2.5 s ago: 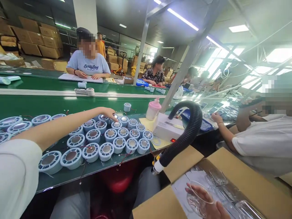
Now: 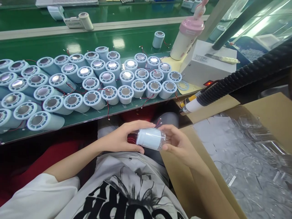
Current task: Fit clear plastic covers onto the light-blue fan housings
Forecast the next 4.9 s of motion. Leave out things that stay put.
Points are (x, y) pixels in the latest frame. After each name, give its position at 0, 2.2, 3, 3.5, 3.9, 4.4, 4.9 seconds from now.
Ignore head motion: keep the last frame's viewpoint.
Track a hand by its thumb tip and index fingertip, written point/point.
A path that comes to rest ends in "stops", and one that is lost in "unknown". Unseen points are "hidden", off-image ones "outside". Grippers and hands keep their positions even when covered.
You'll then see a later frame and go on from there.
light-blue fan housing: (149, 139) hidden (142, 31) stops
clear plastic cover: (155, 139) hidden (142, 33) stops
light-blue fan housing: (103, 52) hidden (89, 15) (134, 127) (142, 135) (145, 135) (147, 135)
clear plastic cover: hidden hidden hidden (158, 130) (156, 126) (153, 137) (153, 137)
right hand: (161, 145)/(158, 130) (233, 113)/(238, 111) unknown

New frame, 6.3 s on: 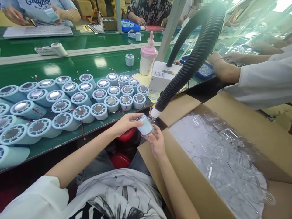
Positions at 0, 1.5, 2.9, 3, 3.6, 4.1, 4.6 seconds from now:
light-blue fan housing: (144, 125) (131, 147) (126, 148) (126, 149) (126, 154) (127, 154) (128, 156)
clear plastic cover: hidden (207, 150) (133, 149) (133, 149) (131, 154) (132, 154) (133, 155)
left hand: (145, 123)/(147, 115) (138, 133)/(138, 141) (124, 159)/(132, 136) (124, 161)/(132, 136) (121, 170)/(130, 140) (120, 169)/(130, 140) (119, 172)/(129, 144)
right hand: (150, 132)/(151, 126) (226, 149)/(197, 146) (132, 159)/(130, 147) (133, 160)/(131, 147) (133, 161)/(133, 145) (134, 148)/(135, 145) (136, 138)/(130, 157)

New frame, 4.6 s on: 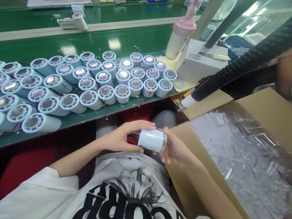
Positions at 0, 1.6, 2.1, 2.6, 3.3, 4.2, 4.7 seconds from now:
light-blue fan housing: (151, 140) hidden (112, 40) (119, 34) stops
clear plastic cover: (157, 141) hidden (113, 42) (119, 36) stops
light-blue fan housing: (109, 57) hidden hidden (105, 52) (140, 128) (146, 135) (147, 136)
right hand: (159, 124)/(151, 141) (219, 128)/(212, 128) unknown

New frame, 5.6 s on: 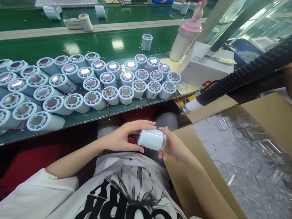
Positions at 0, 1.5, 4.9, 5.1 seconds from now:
light-blue fan housing: (151, 139) (172, 117) (153, 33) (153, 33)
clear plastic cover: (156, 141) (175, 121) (153, 35) (153, 35)
light-blue fan housing: (131, 66) (131, 66) (137, 127) (144, 134)
clear plastic cover: hidden hidden (217, 136) (194, 143)
left hand: (143, 153)/(157, 128) (168, 121)/(170, 109) (141, 111)/(144, 120) (151, 119)/(151, 128)
right hand: (160, 124)/(153, 136) (167, 130)/(175, 118) (209, 134)/(213, 130) (197, 143)/(187, 136)

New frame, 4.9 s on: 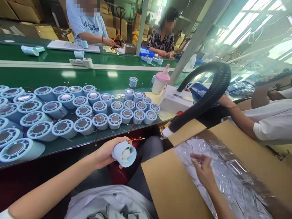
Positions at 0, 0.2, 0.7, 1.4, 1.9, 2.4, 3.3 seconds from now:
light-blue fan housing: (124, 153) (131, 160) (131, 162) (138, 159) (138, 164) (139, 166) (140, 170)
clear plastic cover: (197, 161) (175, 169) (144, 163) (145, 161) (143, 165) (144, 167) (145, 172)
left hand: (128, 138)/(131, 146) (137, 145)/(138, 154) (137, 163)/(139, 160) (138, 171)/(144, 150) (134, 181)/(145, 151) (132, 184)/(145, 152) (131, 186)/(145, 158)
right hand: (190, 159)/(194, 155) (178, 169)/(169, 162) (140, 167)/(139, 169) (146, 165)/(145, 160) (145, 178)/(146, 158) (147, 172)/(148, 157) (149, 153)/(141, 178)

